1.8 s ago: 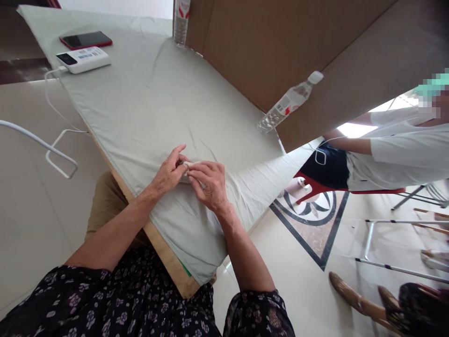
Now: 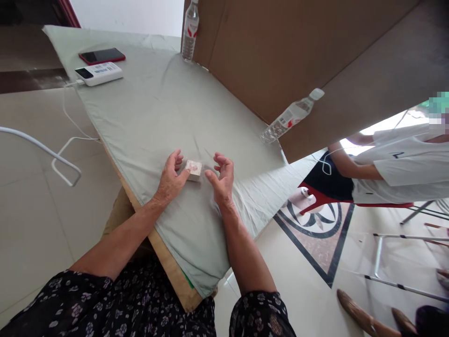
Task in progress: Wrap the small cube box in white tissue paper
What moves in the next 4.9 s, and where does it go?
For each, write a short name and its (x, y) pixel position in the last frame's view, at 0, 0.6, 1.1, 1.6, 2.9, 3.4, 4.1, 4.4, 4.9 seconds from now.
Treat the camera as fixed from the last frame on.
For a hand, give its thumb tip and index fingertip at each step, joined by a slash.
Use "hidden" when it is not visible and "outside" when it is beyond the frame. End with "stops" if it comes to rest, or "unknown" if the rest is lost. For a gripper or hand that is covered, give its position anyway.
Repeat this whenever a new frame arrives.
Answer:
small cube box: (194, 169) (192, 164) (190, 171) (196, 166) (194, 178) (198, 179) (201, 174) stops
white tissue paper: (194, 169) (195, 170) (194, 170) (194, 171) (193, 166) (197, 168) (197, 169) (197, 168) (195, 160)
left hand: (188, 168)/(181, 150) (189, 174)/(183, 153) (186, 170)/(178, 149) (189, 171)/(182, 152) (192, 166)/(189, 154) (189, 169)/(186, 167) (189, 168)/(186, 161) (183, 163)/(180, 165) (165, 153)/(163, 150)
right hand: (200, 172)/(211, 156) (191, 177)/(200, 161) (197, 173)/(199, 161) (199, 159)/(196, 162) (197, 163)/(199, 164) (214, 156)/(213, 159) (210, 155)/(214, 153) (207, 160)/(212, 150) (220, 155)/(221, 149)

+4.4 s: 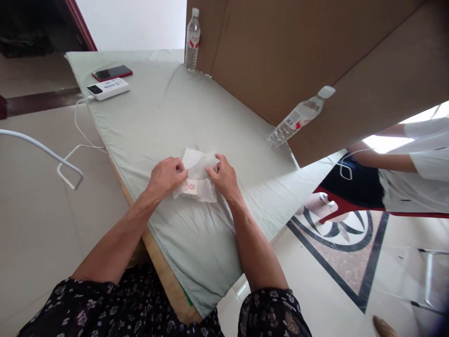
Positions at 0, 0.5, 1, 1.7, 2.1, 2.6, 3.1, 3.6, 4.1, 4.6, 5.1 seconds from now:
small cube box: (190, 186) (190, 186) (190, 186) (188, 192) (204, 183) (242, 175) (242, 175) (240, 175) (197, 175) stops
left hand: (182, 170)/(180, 172) (165, 160)/(163, 158) (184, 164)/(186, 157) (179, 187)/(186, 177) (183, 189)/(190, 172) (189, 200)/(193, 175) (186, 196)/(186, 167) (187, 195)/(187, 167) (186, 196)/(187, 166) (185, 192)/(186, 165) (184, 201)/(187, 179)
right hand: (207, 167)/(213, 156) (220, 161)/(222, 155) (209, 174)/(197, 156) (197, 188)/(196, 181) (202, 189)/(203, 174) (201, 186)/(203, 167) (201, 197)/(208, 179) (232, 176)/(240, 163) (192, 182)/(192, 167) (197, 196)/(197, 181) (201, 196)/(197, 198)

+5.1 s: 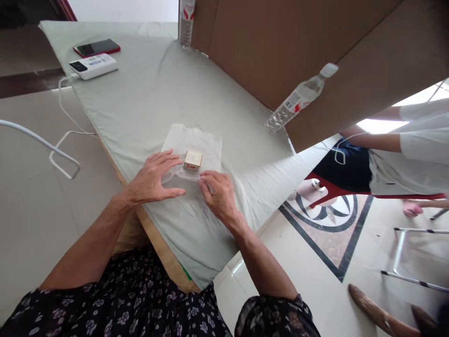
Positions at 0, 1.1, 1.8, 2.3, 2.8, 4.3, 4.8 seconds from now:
small cube box: (193, 160) (192, 170) hidden hidden hidden hidden hidden
white tissue paper: (192, 161) (194, 161) (191, 156) (191, 154) (196, 151) (202, 159) (204, 157)
left hand: (183, 186)/(185, 164) (187, 164)/(186, 158) (168, 158)/(167, 152) (170, 161)/(160, 157) (181, 161)/(175, 164) (192, 174)/(197, 170) (193, 173)/(199, 173)
right hand: (200, 181)/(195, 183) (199, 162)/(202, 162) (189, 176)/(185, 170) (186, 174)/(184, 170) (186, 175)/(184, 169) (212, 169)/(224, 158) (203, 163)/(215, 146)

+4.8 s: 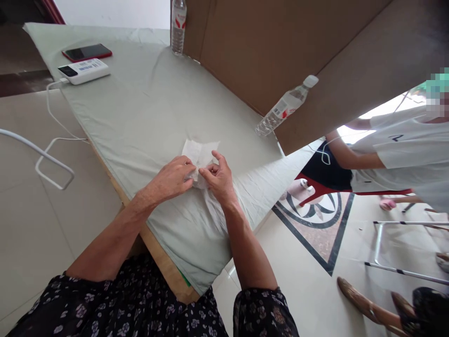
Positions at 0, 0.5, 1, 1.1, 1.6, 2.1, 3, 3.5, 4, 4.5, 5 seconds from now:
white tissue paper: (199, 161) (190, 156) (192, 159) (191, 159) (191, 158) (192, 159) (194, 159) (193, 177) (187, 174) (188, 169) (189, 170)
left hand: (188, 177)/(194, 177) (186, 179)/(192, 155) (188, 175)/(188, 160) (187, 175)/(189, 160) (189, 174)/(195, 159) (189, 174)/(193, 164) (189, 174)/(191, 158) (190, 176)/(190, 169) (190, 176)/(189, 157) (188, 176)/(178, 149) (190, 176)/(186, 155)
right hand: (199, 167)/(209, 150) (193, 176)/(188, 150) (202, 163)/(197, 144) (205, 162)/(201, 145) (196, 157)/(201, 151) (189, 148)/(200, 156) (192, 150)/(194, 148) (193, 186)/(190, 176) (191, 165)/(193, 170) (193, 171)/(196, 160) (190, 178)/(192, 160)

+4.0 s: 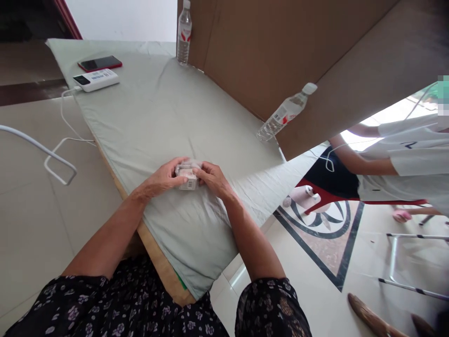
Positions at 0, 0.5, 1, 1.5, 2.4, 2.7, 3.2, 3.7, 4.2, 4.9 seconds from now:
left hand: (190, 177)/(191, 159) (189, 177)/(179, 152) (190, 177)/(187, 157) (191, 178)/(191, 164) (191, 179)/(191, 168) (190, 176)/(184, 151) (190, 175)/(183, 152) (187, 168)/(184, 152) (181, 166)/(182, 154) (182, 171)/(185, 156)
right hand: (192, 167)/(193, 172) (194, 173)/(197, 163) (191, 179)/(193, 162) (192, 177)/(189, 166) (195, 164)/(196, 169) (190, 176)/(192, 172) (191, 160)/(193, 167) (191, 169)/(188, 171) (190, 181)/(185, 171) (188, 182)/(185, 170)

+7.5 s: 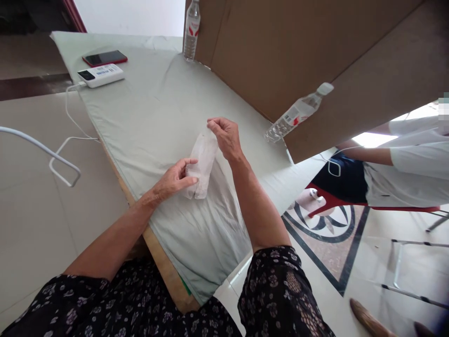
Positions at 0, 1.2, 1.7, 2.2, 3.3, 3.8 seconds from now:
white tissue paper: (201, 165) (197, 159) (198, 162) (196, 176) (193, 172) (192, 174)
left hand: (198, 179)/(197, 161) (168, 159)/(168, 160) (185, 167)/(177, 143) (191, 188)/(192, 168) (191, 197)/(192, 166) (190, 175)/(194, 161)
right hand: (209, 120)/(208, 128) (222, 156)/(223, 155) (214, 159)/(219, 150) (205, 195)/(204, 193) (199, 180)/(197, 165) (197, 178)/(199, 164)

